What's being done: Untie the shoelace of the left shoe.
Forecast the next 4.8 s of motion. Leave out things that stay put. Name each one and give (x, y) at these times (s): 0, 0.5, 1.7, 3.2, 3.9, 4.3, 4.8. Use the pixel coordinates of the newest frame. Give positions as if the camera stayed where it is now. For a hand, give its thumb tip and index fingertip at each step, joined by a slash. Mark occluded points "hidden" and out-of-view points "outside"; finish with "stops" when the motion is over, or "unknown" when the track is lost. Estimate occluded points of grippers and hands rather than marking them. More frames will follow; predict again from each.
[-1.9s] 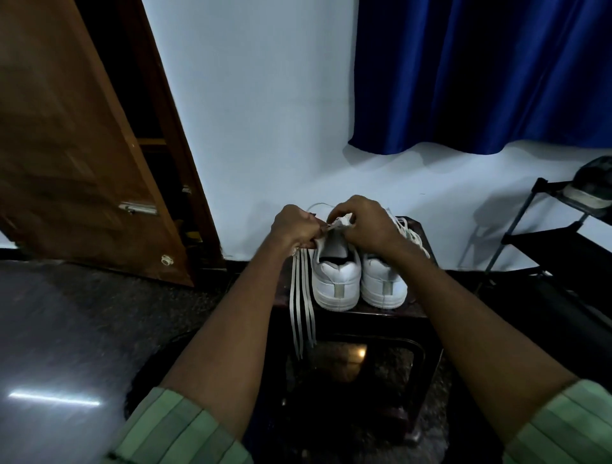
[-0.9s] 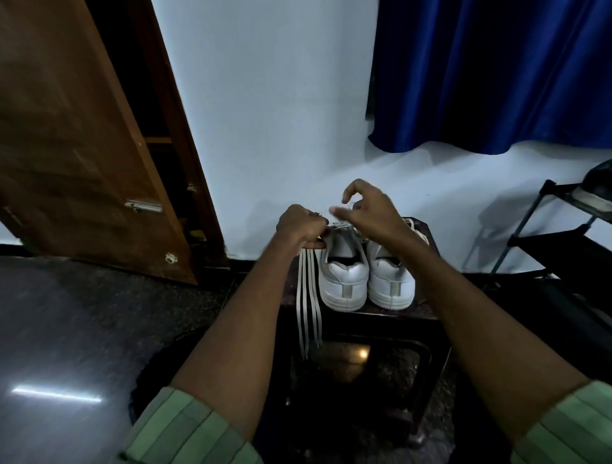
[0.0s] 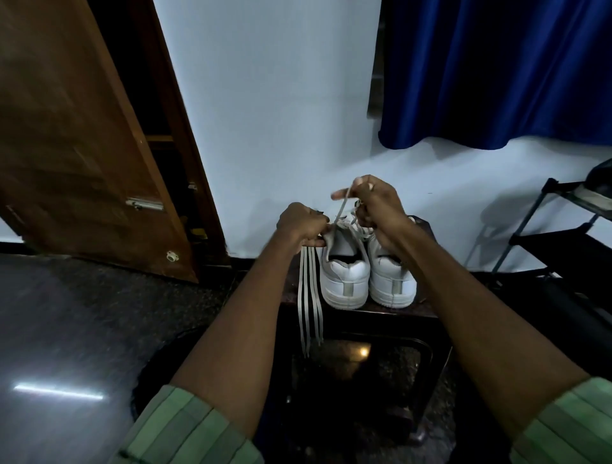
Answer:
white shoelace: (348, 205) (349, 199) (345, 220) (339, 221) (339, 219) (324, 212) (335, 221)
left hand: (326, 231)/(325, 226) (326, 231)/(324, 226) (348, 206)/(327, 226) (345, 229)/(334, 222) (344, 229)/(331, 213) (307, 176)/(315, 186) (335, 229)/(334, 217)
right hand: (353, 185)/(355, 196) (356, 184)/(350, 193) (367, 227)/(351, 229) (364, 225)/(352, 227) (366, 224)/(353, 226) (364, 224)/(353, 227) (345, 227)/(346, 226)

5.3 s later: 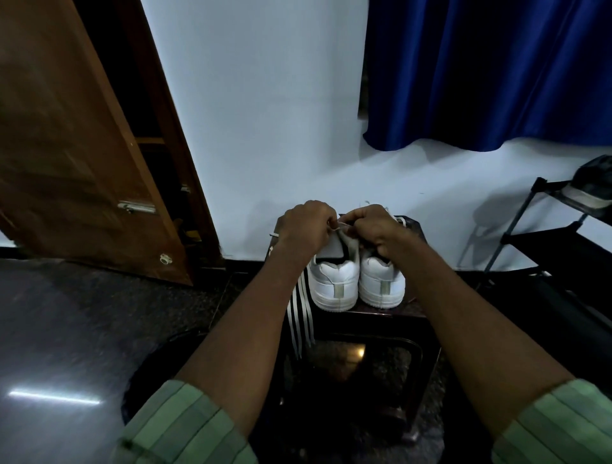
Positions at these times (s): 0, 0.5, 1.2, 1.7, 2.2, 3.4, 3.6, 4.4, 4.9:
white shoelace: (337, 225) (312, 238) (330, 217) (320, 221) (315, 212) (306, 235) (308, 232) (317, 222) (327, 220)
left hand: (325, 229)/(336, 225) (336, 205)/(320, 222) (338, 217)/(335, 219) (312, 203)/(321, 204) (300, 199)/(312, 199) (289, 227)/(288, 225) (308, 227)/(291, 200) (310, 236)/(310, 230) (310, 232)/(311, 229)
right hand: (347, 234)/(339, 228) (342, 230)/(339, 228) (345, 232)/(338, 229) (344, 230)/(337, 227) (342, 227)/(331, 220) (340, 231)/(331, 230) (336, 229)/(328, 223) (319, 213)/(322, 226) (328, 227)/(322, 215)

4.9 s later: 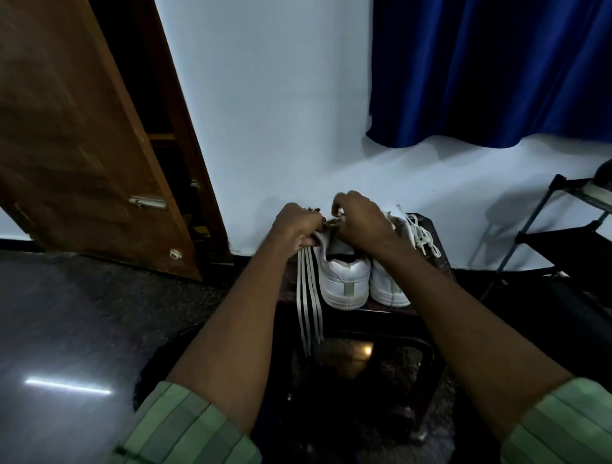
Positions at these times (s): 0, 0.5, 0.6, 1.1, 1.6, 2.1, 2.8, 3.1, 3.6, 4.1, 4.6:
white shoelace: (338, 216) (343, 211) (339, 218) (335, 220) (343, 216) (343, 210) (338, 216) (351, 215) (333, 219) (327, 217) (331, 211)
left hand: (321, 229)/(321, 226) (321, 226)/(320, 223) (319, 228)/(321, 224) (317, 230)/(321, 224) (321, 229)/(321, 224) (318, 229)/(321, 225) (334, 220)/(332, 217) (327, 232)/(317, 229) (318, 231)/(320, 225) (318, 230)/(319, 225) (324, 226)/(322, 223)
right hand: (339, 224)/(333, 211) (336, 215)/(334, 218) (332, 223)/(333, 222) (338, 223)/(335, 224) (332, 225)/(337, 225) (330, 224)/(338, 217) (340, 210)/(355, 184) (356, 220)/(349, 211) (348, 221)/(341, 216) (324, 219)/(334, 226) (333, 206)/(333, 215)

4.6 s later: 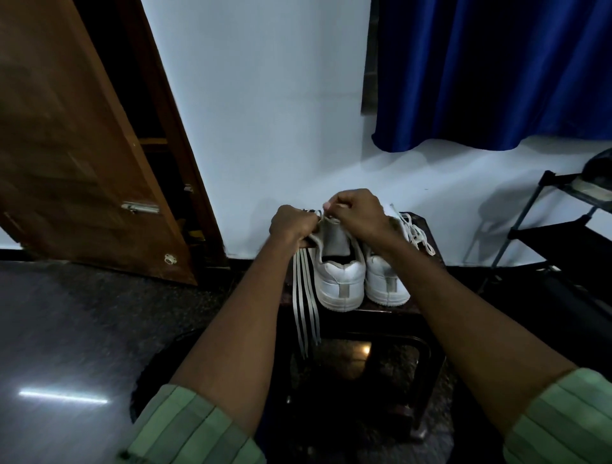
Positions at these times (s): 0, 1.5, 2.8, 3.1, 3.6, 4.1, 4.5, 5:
white shoelace: (325, 212) (334, 213) (345, 208) (332, 211) (331, 202) (337, 196) (336, 194) (333, 213)
left hand: (318, 227)/(316, 224) (319, 228)/(317, 223) (332, 225)/(331, 220) (323, 214)/(331, 216) (333, 185)/(336, 202) (323, 166)/(331, 186) (328, 179)/(328, 193) (329, 213)/(330, 214)
right hand: (327, 208)/(327, 216) (324, 223)/(331, 214) (341, 214)/(343, 207) (357, 225)/(343, 221) (350, 221)/(339, 221) stops

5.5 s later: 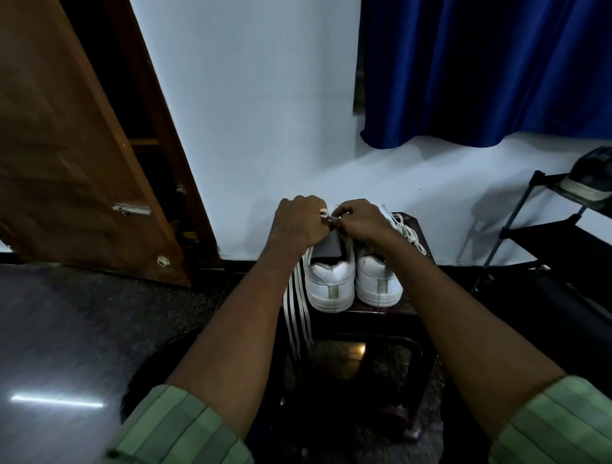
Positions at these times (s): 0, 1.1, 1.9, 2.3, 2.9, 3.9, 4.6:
white shoelace: (326, 214) (327, 215) (352, 201) (347, 215) (358, 207) (350, 199) (360, 193)
left hand: (326, 219)/(323, 213) (322, 214)/(322, 217) (318, 225)/(317, 228) (318, 225)/(318, 226) (309, 225)/(312, 230) (315, 223)/(318, 222) (315, 224)/(317, 223)
right hand: (335, 220)/(330, 220) (336, 216)/(335, 225) (353, 192)/(348, 194) (344, 211)/(351, 217) (358, 186)/(361, 197) (350, 183)/(346, 198) (361, 169)/(360, 185)

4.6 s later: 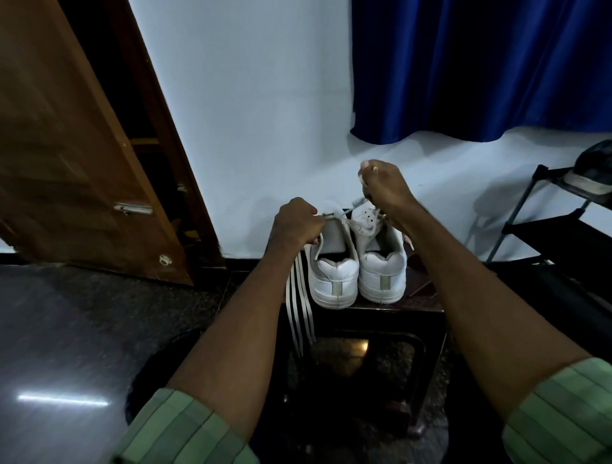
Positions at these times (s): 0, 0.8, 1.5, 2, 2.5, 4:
white shoelace: (361, 189) (355, 219) (380, 167) (380, 181) (423, 190) (402, 214)
left hand: (317, 221)/(319, 220) (320, 222)/(319, 218) (359, 185)/(353, 183) (374, 175)/(380, 185) (413, 188)/(417, 180) (385, 207)/(395, 209)
right hand: (362, 165)/(362, 182) (345, 215)/(352, 211) (385, 136)/(392, 156) (386, 157)/(365, 189) (425, 174)/(417, 197) (402, 203)/(397, 194)

